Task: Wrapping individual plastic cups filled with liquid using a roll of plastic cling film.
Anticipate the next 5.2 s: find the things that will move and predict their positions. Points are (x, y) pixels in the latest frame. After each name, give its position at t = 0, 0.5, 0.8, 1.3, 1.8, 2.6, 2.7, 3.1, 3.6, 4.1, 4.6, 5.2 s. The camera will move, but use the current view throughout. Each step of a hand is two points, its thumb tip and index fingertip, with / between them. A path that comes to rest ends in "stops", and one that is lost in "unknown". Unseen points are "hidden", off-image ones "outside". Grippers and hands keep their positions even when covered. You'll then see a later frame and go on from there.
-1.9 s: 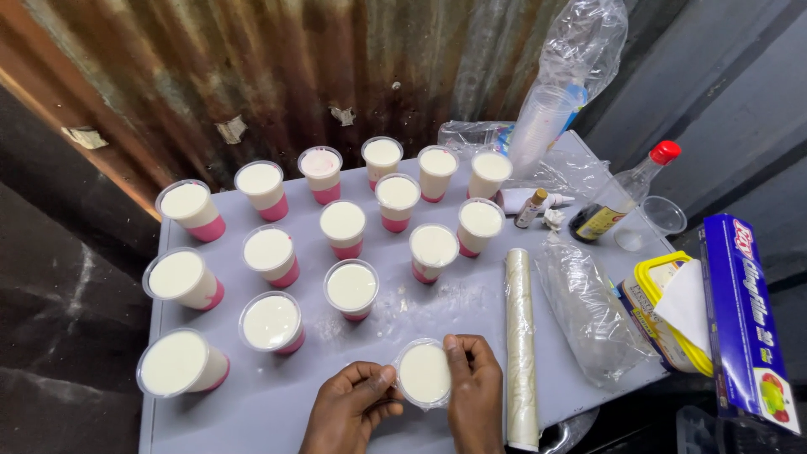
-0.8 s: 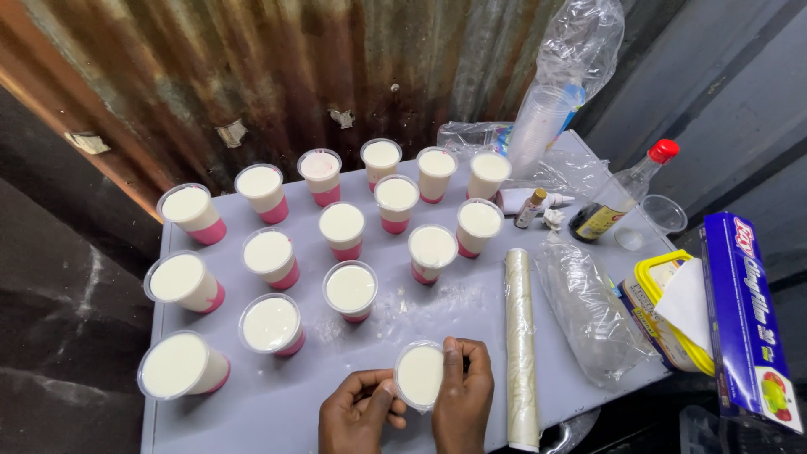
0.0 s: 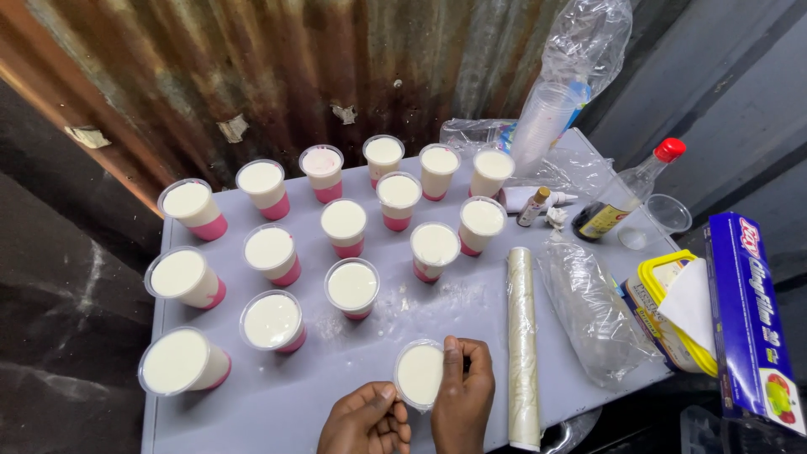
left hand: (393, 387)/(400, 396) (393, 387)/(397, 391) (391, 383)/(398, 389) (398, 385)/(401, 400) (406, 392)/(400, 401) (431, 418)/(427, 337) (430, 419)/(425, 337) (439, 425)/(422, 339) (438, 429)/(417, 341) (433, 420)/(406, 344) stops
right hand: (455, 342)/(445, 354) (454, 343)/(446, 355) (453, 343)/(445, 357) (456, 348)/(447, 363) (450, 397)/(443, 398) (452, 398)/(447, 405) (450, 398)/(448, 404) (444, 401)/(444, 394) (448, 389)/(444, 396) (451, 396)/(449, 386) (449, 403)/(448, 405) (450, 395)/(446, 402)

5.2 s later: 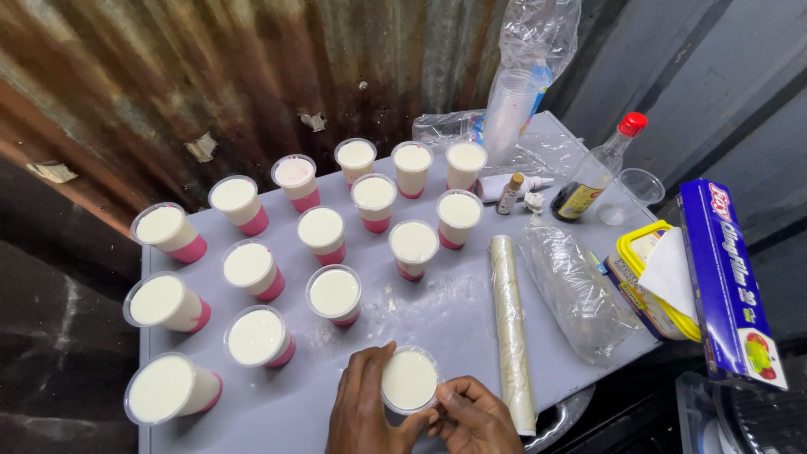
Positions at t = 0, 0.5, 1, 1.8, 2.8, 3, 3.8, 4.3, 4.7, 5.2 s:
left hand: (431, 411)/(392, 345) (432, 415)/(391, 346) (428, 412)/(392, 345) (430, 416)/(393, 345) (434, 403)/(392, 345) (432, 409)/(392, 345) (435, 410)/(392, 345) (434, 412)/(386, 348) (417, 420)/(387, 347) (421, 416)/(382, 354)
right hand: (443, 388)/(441, 396) (449, 392)/(446, 397) (441, 391)/(439, 391) (441, 379)/(440, 374) (447, 367)/(436, 379) (443, 367)/(435, 376) (441, 379)/(438, 394) (442, 391)/(437, 389) stops

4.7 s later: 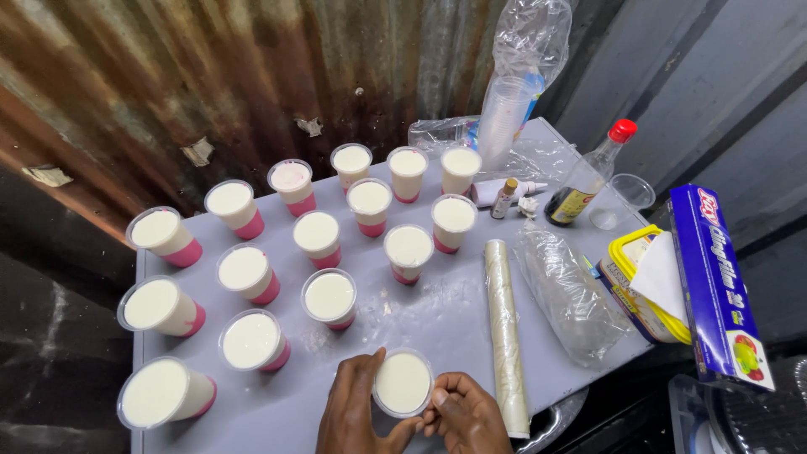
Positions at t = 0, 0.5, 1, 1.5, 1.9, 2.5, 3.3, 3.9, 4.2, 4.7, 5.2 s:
left hand: (412, 423)/(383, 351) (416, 419)/(377, 358) (430, 418)/(374, 368) (410, 417)/(376, 379) (414, 414)/(377, 388) (412, 410)/(384, 407) (406, 415)/(389, 340) (417, 422)/(378, 367) (400, 412)/(391, 345) (402, 411)/(378, 353) (412, 401)/(373, 370)
right hand: (436, 392)/(430, 390) (438, 394)/(431, 390) (434, 385)/(432, 394) (433, 385)/(432, 386) (432, 380)/(433, 384) (431, 384)/(432, 379) (434, 380)/(430, 381) (436, 376)/(430, 375) (436, 378)/(431, 369) (430, 379)/(426, 383) (426, 382)/(426, 383)

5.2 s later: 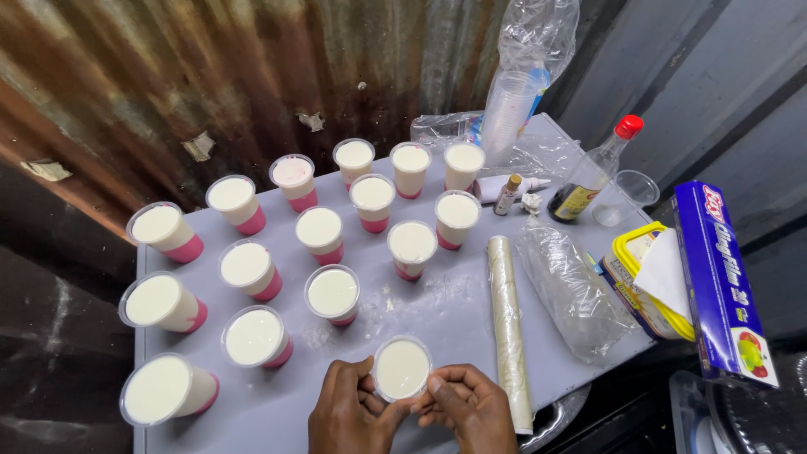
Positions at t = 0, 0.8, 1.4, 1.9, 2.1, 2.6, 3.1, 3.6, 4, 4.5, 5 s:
left hand: (416, 398)/(376, 367) (416, 410)/(408, 331) (416, 402)/(397, 331) (415, 415)/(388, 337) (410, 408)/(400, 337) (414, 402)/(388, 343) (415, 411)/(383, 341) (419, 410)/(389, 341) (424, 410)/(387, 358) (433, 415)/(378, 369) (413, 401)/(397, 329)
right hand: (430, 379)/(429, 380) (438, 374)/(436, 370) (435, 377)/(434, 377) (441, 370)/(437, 368) (441, 372)/(435, 364) (435, 378)/(434, 377) (438, 375)/(436, 367) (440, 370)/(438, 376) (442, 367)/(438, 372) (440, 371)/(440, 374) (442, 372)/(439, 368)

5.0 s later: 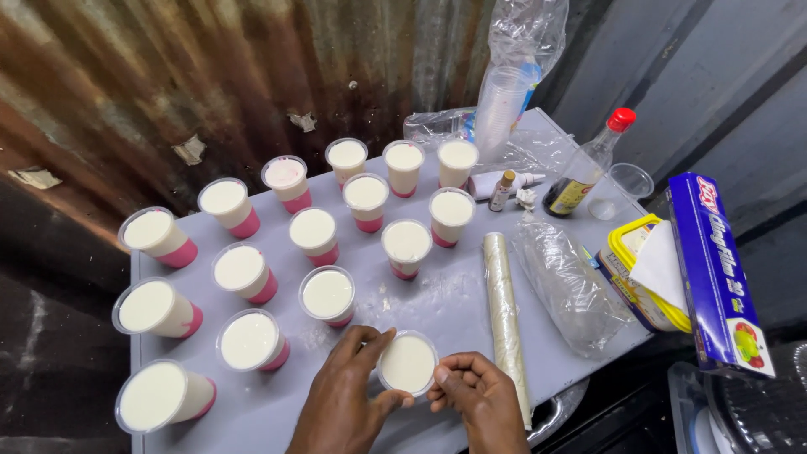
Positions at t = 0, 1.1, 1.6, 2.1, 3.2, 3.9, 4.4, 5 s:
left hand: (409, 401)/(391, 329) (405, 395)/(384, 346) (420, 389)/(377, 365) (383, 372)/(385, 367) (379, 359)/(389, 368) (386, 348)/(393, 359) (386, 356)/(385, 374) (388, 355)/(387, 374)
right hand: (438, 371)/(435, 367) (436, 365)/(433, 360) (434, 367)/(434, 349) (440, 358)/(432, 340) (438, 342)/(437, 366) (435, 338)/(432, 355) (435, 336)/(444, 369) (439, 348)/(441, 371)

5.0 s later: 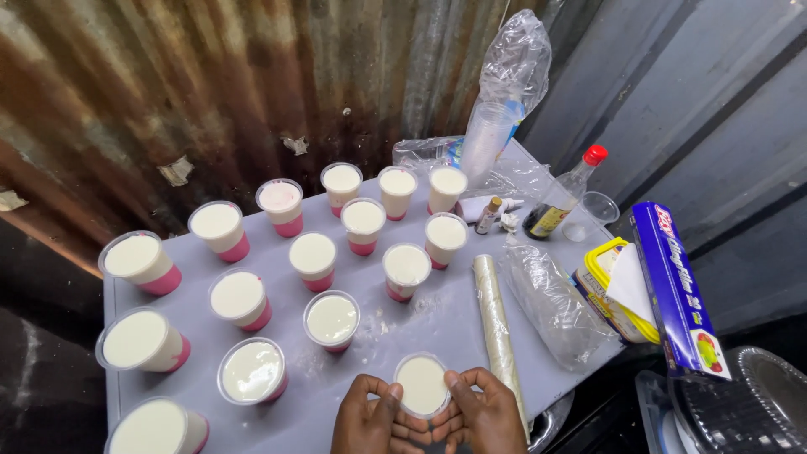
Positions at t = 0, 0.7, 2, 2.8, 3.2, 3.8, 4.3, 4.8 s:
film-covered plastic cup of white liquid: (421, 385) (419, 387) (432, 367) (430, 365) stops
left hand: (400, 381)/(397, 400) (398, 399)/(396, 401) (434, 398)/(412, 332) (436, 396)/(406, 337) (436, 395)/(404, 338) (436, 393)/(404, 342) (443, 394)/(398, 346) (441, 395)/(391, 349)
right hand: (447, 371)/(449, 394) (444, 375)/(443, 399) (456, 359)/(454, 375) (456, 361)/(456, 370) (457, 355)/(458, 370) (456, 354)/(457, 364) (455, 353)/(452, 359) (452, 352)/(449, 359)

